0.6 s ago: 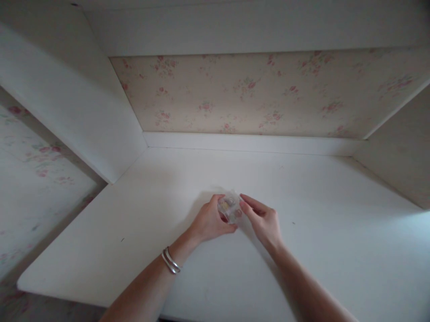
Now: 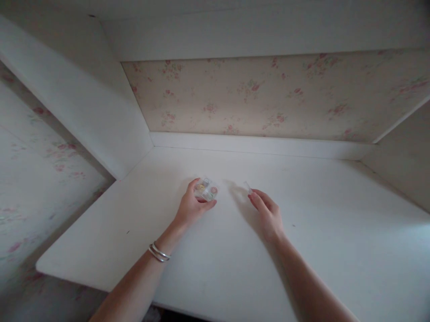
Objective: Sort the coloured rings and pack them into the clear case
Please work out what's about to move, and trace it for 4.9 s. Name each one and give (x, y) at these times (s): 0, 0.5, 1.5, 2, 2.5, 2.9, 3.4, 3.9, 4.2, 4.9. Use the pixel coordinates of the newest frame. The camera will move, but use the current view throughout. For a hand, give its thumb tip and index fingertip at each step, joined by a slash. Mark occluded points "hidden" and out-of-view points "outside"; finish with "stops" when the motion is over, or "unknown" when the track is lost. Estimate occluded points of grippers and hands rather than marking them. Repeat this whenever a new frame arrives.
clear plastic compartment case: (206, 191) (185, 164) (241, 198) (240, 201) (240, 205) (241, 207) (246, 226) (259, 206) (243, 201) (244, 199)
clear plastic lid: (248, 187) (241, 190) (245, 200) (245, 206) (243, 208) hidden hidden hidden hidden hidden
bunch of small coloured rings: (205, 190) (189, 171) stops
left hand: (215, 200)/(199, 179) (173, 169)/(189, 158) (247, 216)/(232, 188) (242, 221)/(232, 188) (233, 199)/(232, 190) (232, 199)/(233, 194) (241, 207)/(243, 213) (244, 209)/(237, 198) (236, 201)/(237, 202) (240, 206)/(238, 209)
right hand: (254, 195)/(249, 191) (249, 195)/(246, 193) (243, 203)/(244, 190) (239, 210)/(240, 193) (239, 211)/(238, 195) (247, 201)/(238, 200) (243, 204)/(236, 210) (264, 192)/(256, 198) (247, 204)/(243, 194) (244, 209)/(240, 209)

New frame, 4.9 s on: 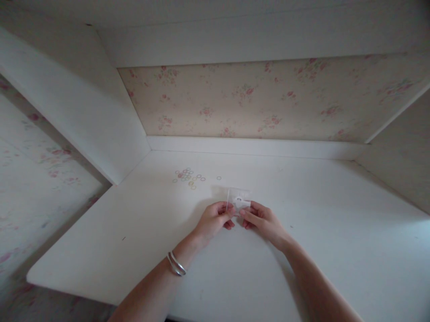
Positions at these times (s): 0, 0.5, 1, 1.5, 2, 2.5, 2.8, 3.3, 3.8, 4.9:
clear plastic compartment case: (239, 201) (272, 183) (291, 190) (292, 188) (294, 190) (303, 195) stops
left hand: (237, 209)/(236, 212) (241, 215)/(236, 206) (215, 192)/(211, 183) (218, 178)/(205, 168) (187, 172)/(189, 168) (188, 179)/(182, 169) (202, 181)/(194, 170) (198, 172)/(198, 167) (192, 170)/(194, 167) unknown
right hand: (241, 212)/(238, 212) (275, 191)/(271, 190) (296, 196)/(304, 196) (287, 193)/(289, 189) (284, 193)/(285, 190) (279, 200)/(277, 193) (288, 199)/(288, 195) (275, 199)/(274, 194) (268, 200)/(265, 197) (253, 205)/(249, 206)

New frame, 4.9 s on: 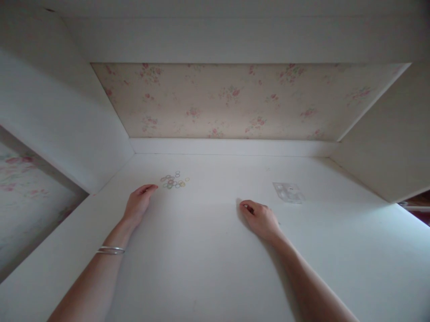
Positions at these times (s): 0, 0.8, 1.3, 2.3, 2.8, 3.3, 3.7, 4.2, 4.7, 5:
bunch of small coloured rings: (173, 182) (173, 182) (179, 182) (218, 203) stops
right hand: (243, 206)/(240, 207) (243, 205)/(240, 206) (244, 203)/(241, 205) (243, 205)/(241, 206) (242, 205)/(240, 206) (241, 211)/(238, 211) (229, 218)/(225, 220) (227, 210)/(221, 211) stops

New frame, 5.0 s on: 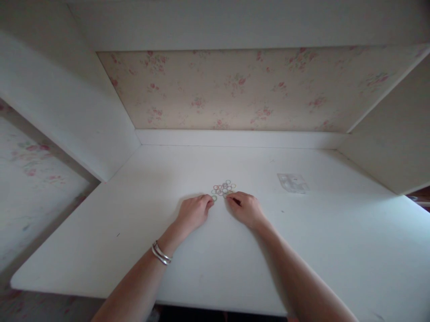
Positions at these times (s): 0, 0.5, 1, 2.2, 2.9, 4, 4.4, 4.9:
small green ring: (214, 198) (213, 208) (211, 220) hidden hidden (213, 218) stops
small green ring: hidden hidden hidden (213, 193) (213, 193) (213, 192) (211, 204) (214, 217)
left hand: (212, 203)/(213, 204) (204, 203)/(204, 204) (212, 221)/(210, 225) (203, 203)/(204, 204) (203, 203)/(204, 204) (212, 196)/(212, 197) (209, 205)/(210, 209) (213, 218)/(213, 224)
right hand: (231, 199)/(225, 200) (225, 209)/(221, 210) (216, 205)/(215, 205) (214, 222)/(211, 226) (215, 221)/(211, 224) (225, 204)/(221, 208) (229, 200)/(225, 203) (228, 200)/(225, 204)

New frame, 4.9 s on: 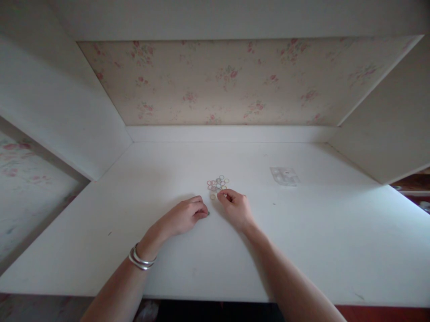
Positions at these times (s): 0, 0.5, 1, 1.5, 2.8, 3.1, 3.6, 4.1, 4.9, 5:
small yellow ring: (213, 196) (213, 196) (213, 196) (213, 199) (210, 211) stops
small yellow ring: hidden hidden hidden (223, 189) (224, 191) (222, 193) (210, 209) stops
left hand: (206, 213)/(206, 218) (203, 216)/(204, 210) (203, 217)/(204, 212) (205, 218)/(205, 211) (202, 206)/(200, 205) (200, 197)/(198, 203) (200, 196)/(197, 203) (200, 197)/(199, 203) (225, 189)/(225, 192) (226, 190)/(225, 193)
right hand: (220, 195)/(218, 198) (215, 215)/(211, 210) (211, 213)/(214, 220) (216, 204)/(213, 205) (228, 197)/(225, 199) (225, 199)/(223, 203) (214, 210)/(210, 214) (218, 203)/(214, 208) (239, 180)/(236, 180) (239, 179)/(236, 180)

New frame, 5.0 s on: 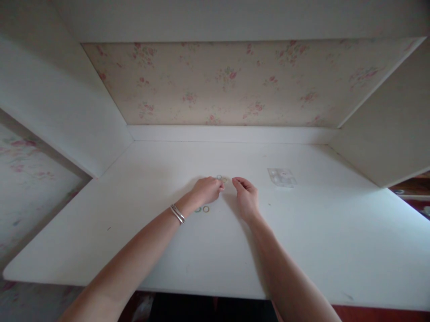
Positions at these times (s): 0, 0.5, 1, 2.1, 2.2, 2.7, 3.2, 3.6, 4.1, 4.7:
small yellow ring: (224, 186) (210, 195) (207, 210) stops
small yellow ring: hidden hidden (221, 187) (221, 191) (221, 192) (206, 208) stops
small yellow ring: hidden hidden hidden (221, 180) (221, 180) (221, 180) (221, 180) (223, 181) (228, 186) (204, 208)
left hand: (222, 189)/(221, 192) (210, 197)/(212, 200) (207, 210)/(209, 213) (186, 193)/(188, 194) stops
right hand: (235, 179)/(232, 180) (235, 179)/(232, 180) (234, 180)/(231, 180) (223, 195)/(220, 196) (223, 195)/(221, 198) (209, 207)/(206, 211) (208, 210)/(204, 214) (227, 187)/(225, 181) (229, 188)/(227, 191) (207, 209)/(204, 211)

